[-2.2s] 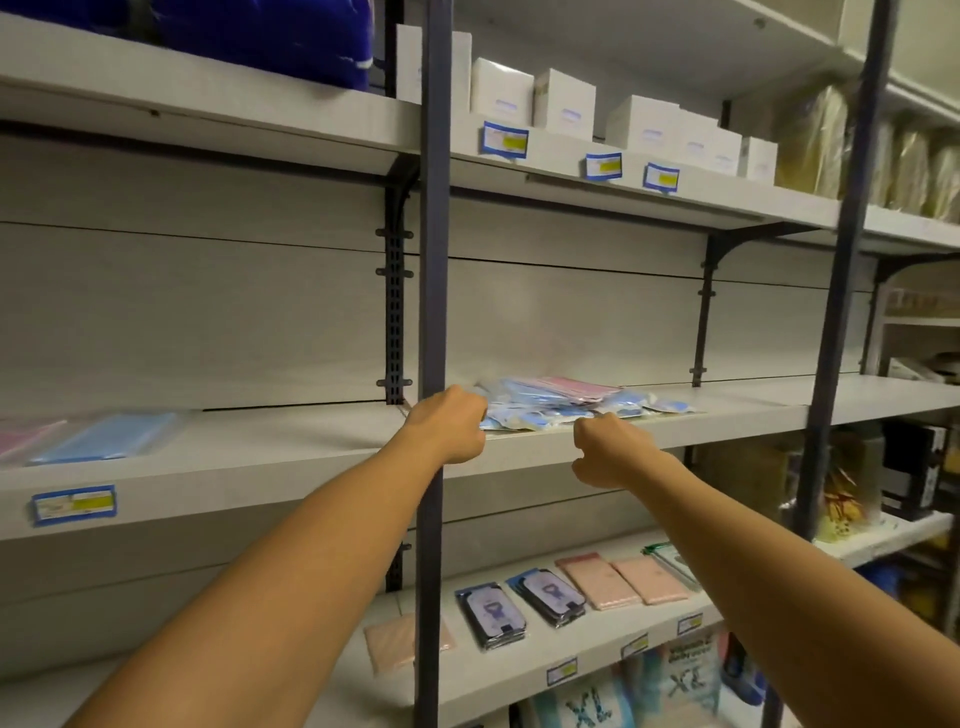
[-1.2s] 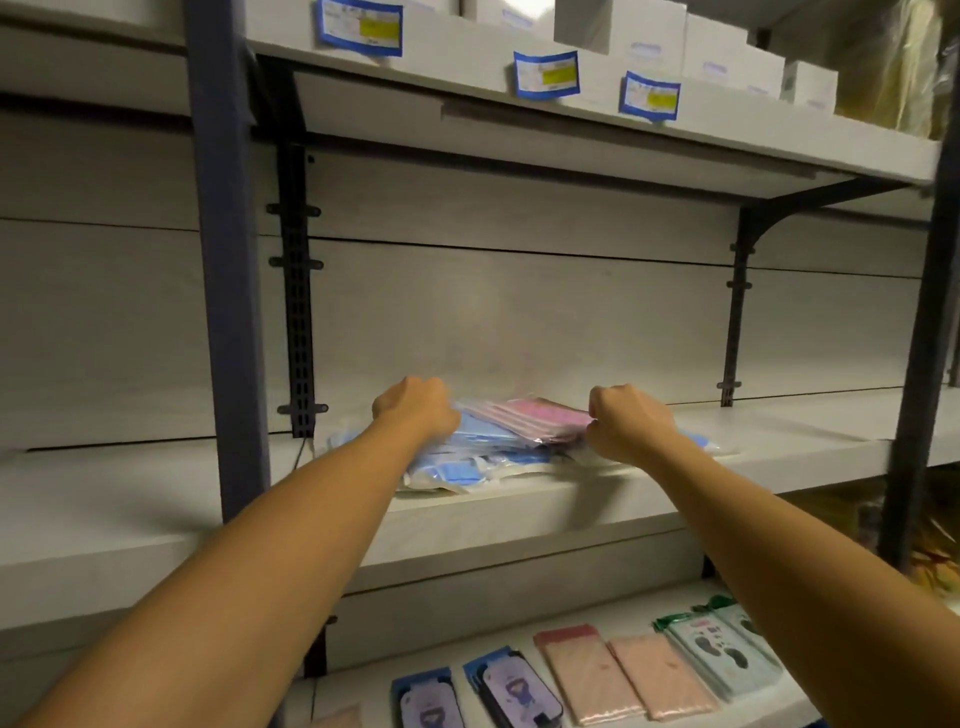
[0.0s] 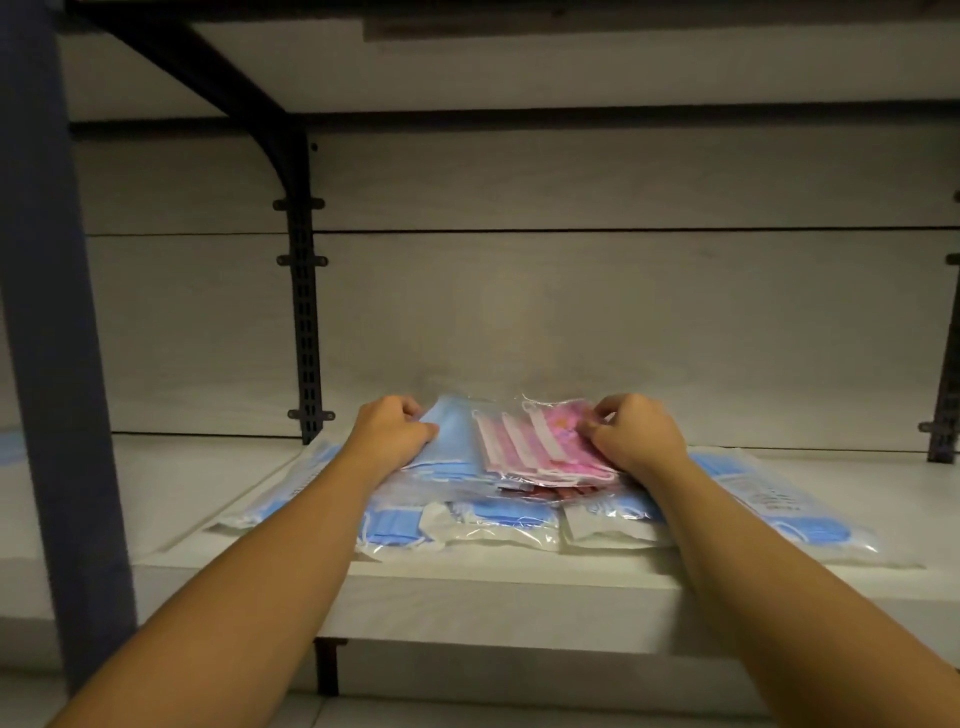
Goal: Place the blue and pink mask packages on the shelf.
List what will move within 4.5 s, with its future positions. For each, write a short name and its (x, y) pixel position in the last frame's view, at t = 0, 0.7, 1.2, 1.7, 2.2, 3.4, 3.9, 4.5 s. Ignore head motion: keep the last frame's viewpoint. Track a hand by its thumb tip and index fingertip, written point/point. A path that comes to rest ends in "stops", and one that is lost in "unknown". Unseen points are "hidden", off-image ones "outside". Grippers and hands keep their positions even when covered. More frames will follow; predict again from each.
blue mask in clear bag: (447, 435) (426, 400) (384, 383) (292, 392) outside outside outside outside
pink patterned mask in clear bag: (567, 434) (565, 411) (555, 363) (504, 410) (139, 446) outside outside outside
left hand: (431, 427)/(422, 423) (411, 398)/(391, 372) (370, 395)/(349, 374) (257, 391)/(261, 380) outside outside outside outside
right hand: (582, 421)/(594, 425) (581, 398)/(590, 377) (567, 392)/(586, 372) (509, 403)/(495, 384) (184, 441)/(188, 433) outside outside outside

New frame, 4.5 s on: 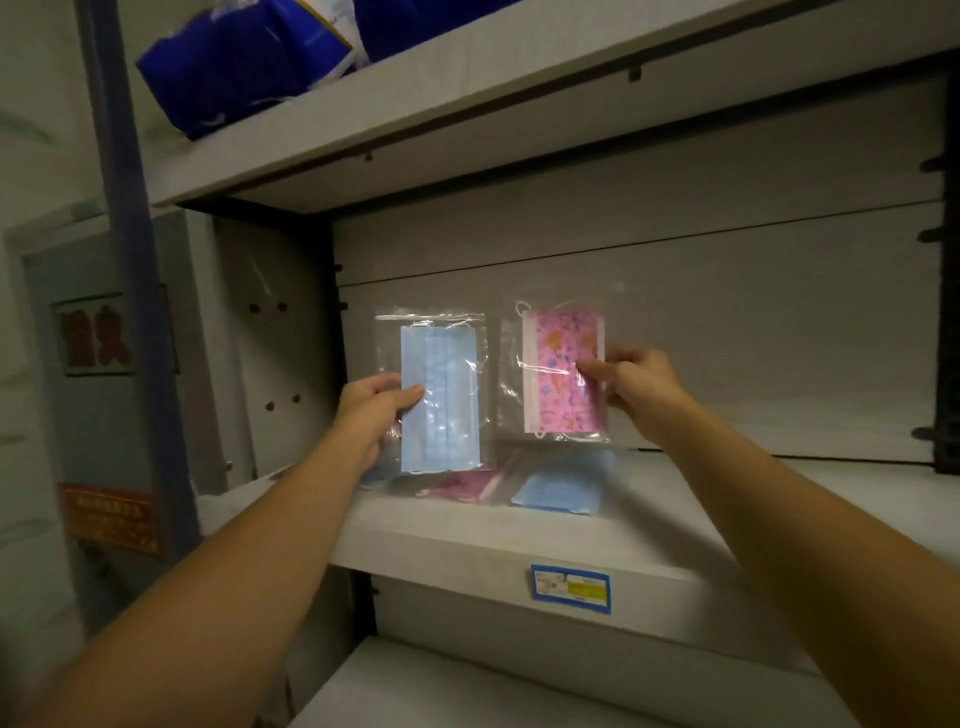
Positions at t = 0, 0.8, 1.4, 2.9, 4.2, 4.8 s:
blue mask in clear bag: (439, 398) (559, 459) (566, 481) stops
pink patterned mask in clear bag: (564, 371) (615, 372) (604, 388) (475, 454) (478, 473) (478, 473)
left hand: (424, 394)/(410, 385) (544, 445)/(531, 443) (553, 461)/(521, 400) (429, 428)/(430, 404) (439, 440)/(446, 432) (491, 425)/(505, 418)
right hand: (578, 370)/(587, 367) (630, 377)/(634, 375) (617, 389)/(620, 386) (485, 449)/(499, 448) (535, 451)/(548, 437) (609, 447)/(615, 430)

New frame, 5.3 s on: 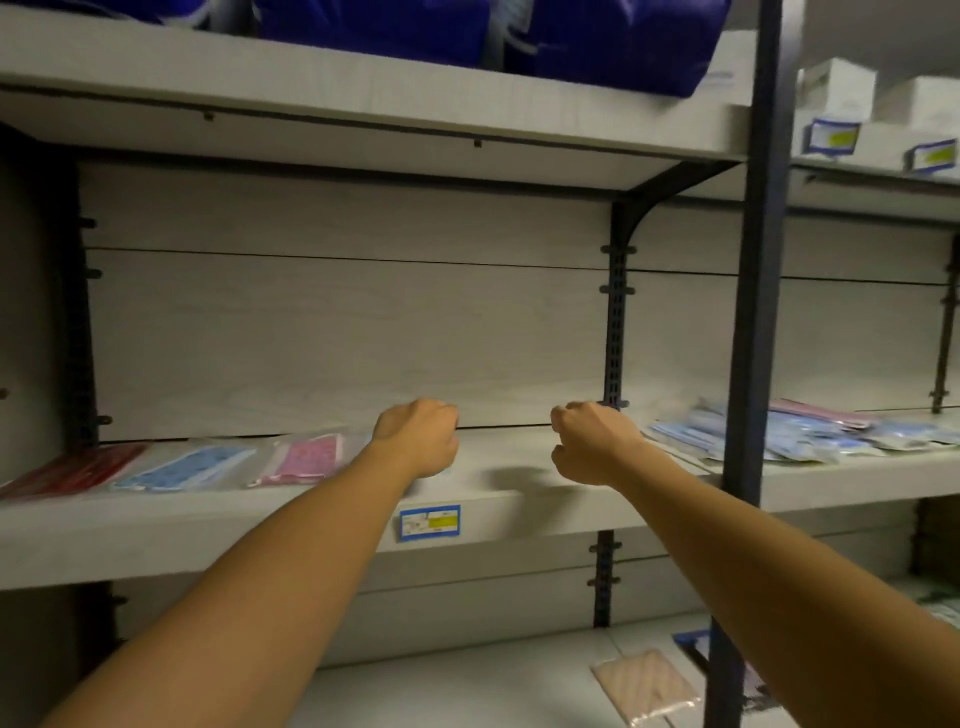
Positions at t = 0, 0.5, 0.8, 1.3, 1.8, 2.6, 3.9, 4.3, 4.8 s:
blue mask in clear bag: hidden (770, 416) (770, 416) (770, 416) (770, 416) (779, 416) (786, 375) (825, 385) (793, 384)
pink patterned mask in clear bag: (818, 411) (818, 411) (818, 411) (818, 411) (818, 411) (824, 412) (836, 375) (813, 376) (768, 374)
left hand: (447, 428)/(447, 423) (598, 437)/(592, 433) (694, 438)/(686, 431) (802, 431)/(793, 425) (780, 401)/(767, 398) (780, 399)/(730, 404) (771, 388)/(770, 368) (809, 372)/(800, 367) (760, 373)/(766, 370)
right hand: (564, 443)/(562, 432) (734, 471)/(722, 451) (848, 478)/(836, 460) outside (949, 431)/(950, 424) (852, 393)/(895, 412) (869, 374)/(868, 367) (843, 372)/(838, 364) (803, 371)/(801, 362)

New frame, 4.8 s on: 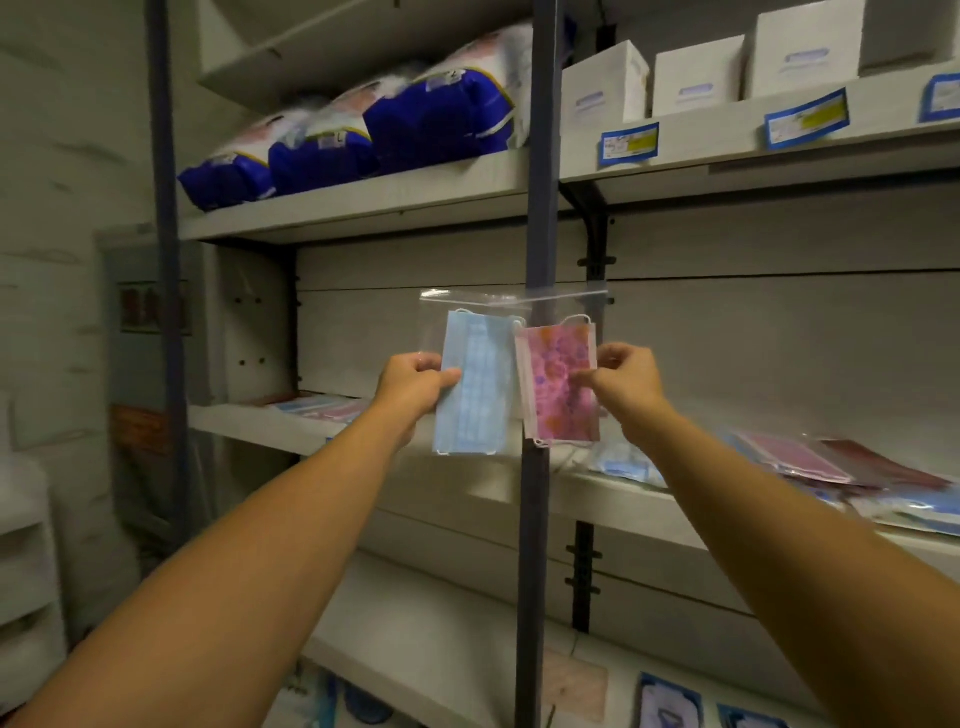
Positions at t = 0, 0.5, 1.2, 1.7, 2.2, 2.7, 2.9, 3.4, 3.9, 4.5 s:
blue mask in clear bag: (475, 383) (342, 385) (270, 382) (276, 350) (287, 353) (295, 354) (295, 356) (296, 357) (354, 359) (424, 410)
pink patterned mask in clear bag: (559, 381) (434, 378) (358, 367) (351, 341) (351, 360) (337, 395) (340, 405) stops
left hand: (457, 372)/(452, 369) (316, 373)/(309, 370) (243, 371)/(240, 368) (256, 340)/(251, 338) (266, 345)/(263, 343) (272, 348)/(266, 346) (270, 350)/(265, 347) (270, 350)/(264, 347) (322, 354)/(319, 351) (386, 393)/(386, 388)
right hand: (569, 380)/(578, 372) (439, 370)/(454, 363) (364, 357)/(375, 360) (359, 334)/(365, 336) (358, 355)/(365, 357) (344, 392)/(351, 392) (348, 399)/(360, 404) (350, 389)/(370, 384) (397, 379)/(406, 370) (444, 391)/(456, 378)

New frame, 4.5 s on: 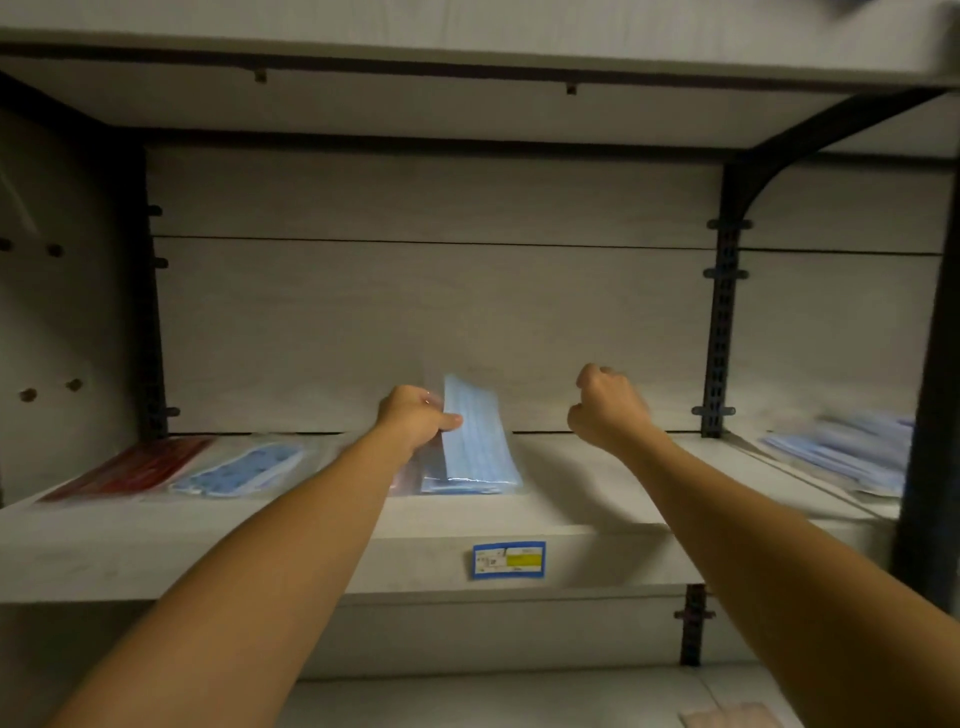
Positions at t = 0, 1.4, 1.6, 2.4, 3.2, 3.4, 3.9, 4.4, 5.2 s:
blue mask in clear bag: hidden (914, 441) (914, 441) (914, 441) (914, 441) (914, 441) (914, 441) (914, 441) (866, 431)
left hand: (460, 423)/(442, 413) (527, 427)/(525, 430) (567, 433)/(562, 435) (957, 522)/(933, 515) outside outside/(958, 425) (894, 398)/(879, 403) (890, 411)/(877, 432) (845, 411)/(828, 402)
right hand: (587, 409)/(586, 386) (673, 455)/(667, 435) (725, 474)/(720, 453) outside outside outside outside (949, 424)/(938, 427) (930, 421)/(934, 436)

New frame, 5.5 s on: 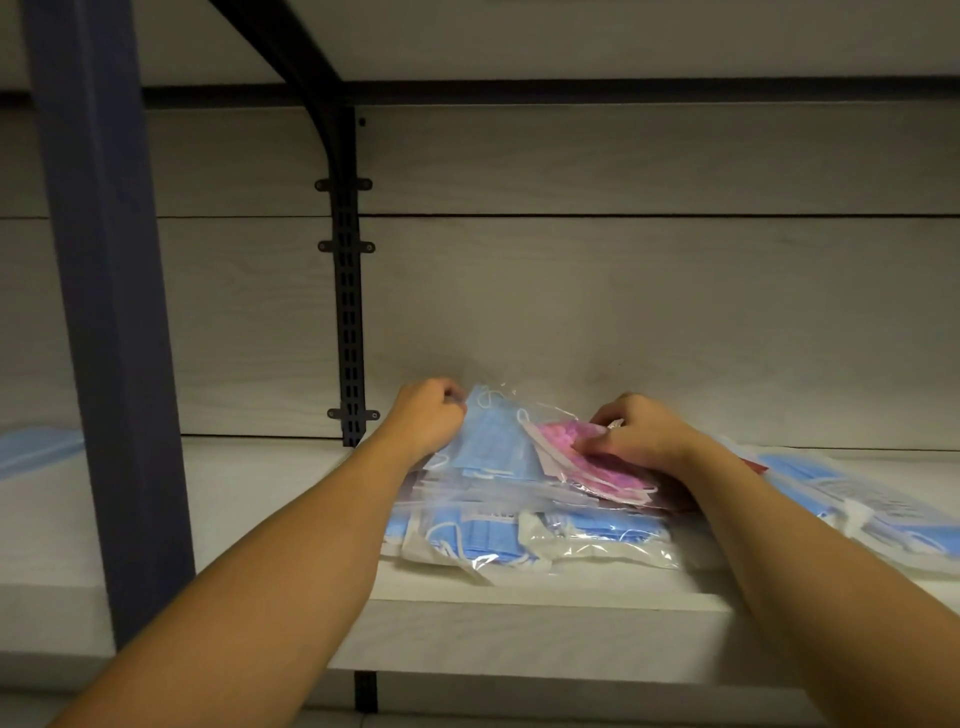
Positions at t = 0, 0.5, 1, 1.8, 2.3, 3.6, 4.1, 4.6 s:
blue mask in clear bag: (492, 435) (482, 424) (476, 418) (450, 411) (329, 442) hidden outside outside
pink patterned mask in clear bag: (590, 458) (592, 418) (579, 433) (551, 409) (511, 449) outside outside outside
left hand: (452, 401)/(462, 397) (453, 385)/(454, 371) (457, 411)/(456, 375) (405, 416)/(396, 388) (273, 424)/(271, 406) unknown
right hand: (578, 442)/(587, 442) (590, 398)/(613, 374) (596, 423)/(613, 383) (564, 406)/(573, 388) (524, 425)/(520, 396) outside outside outside

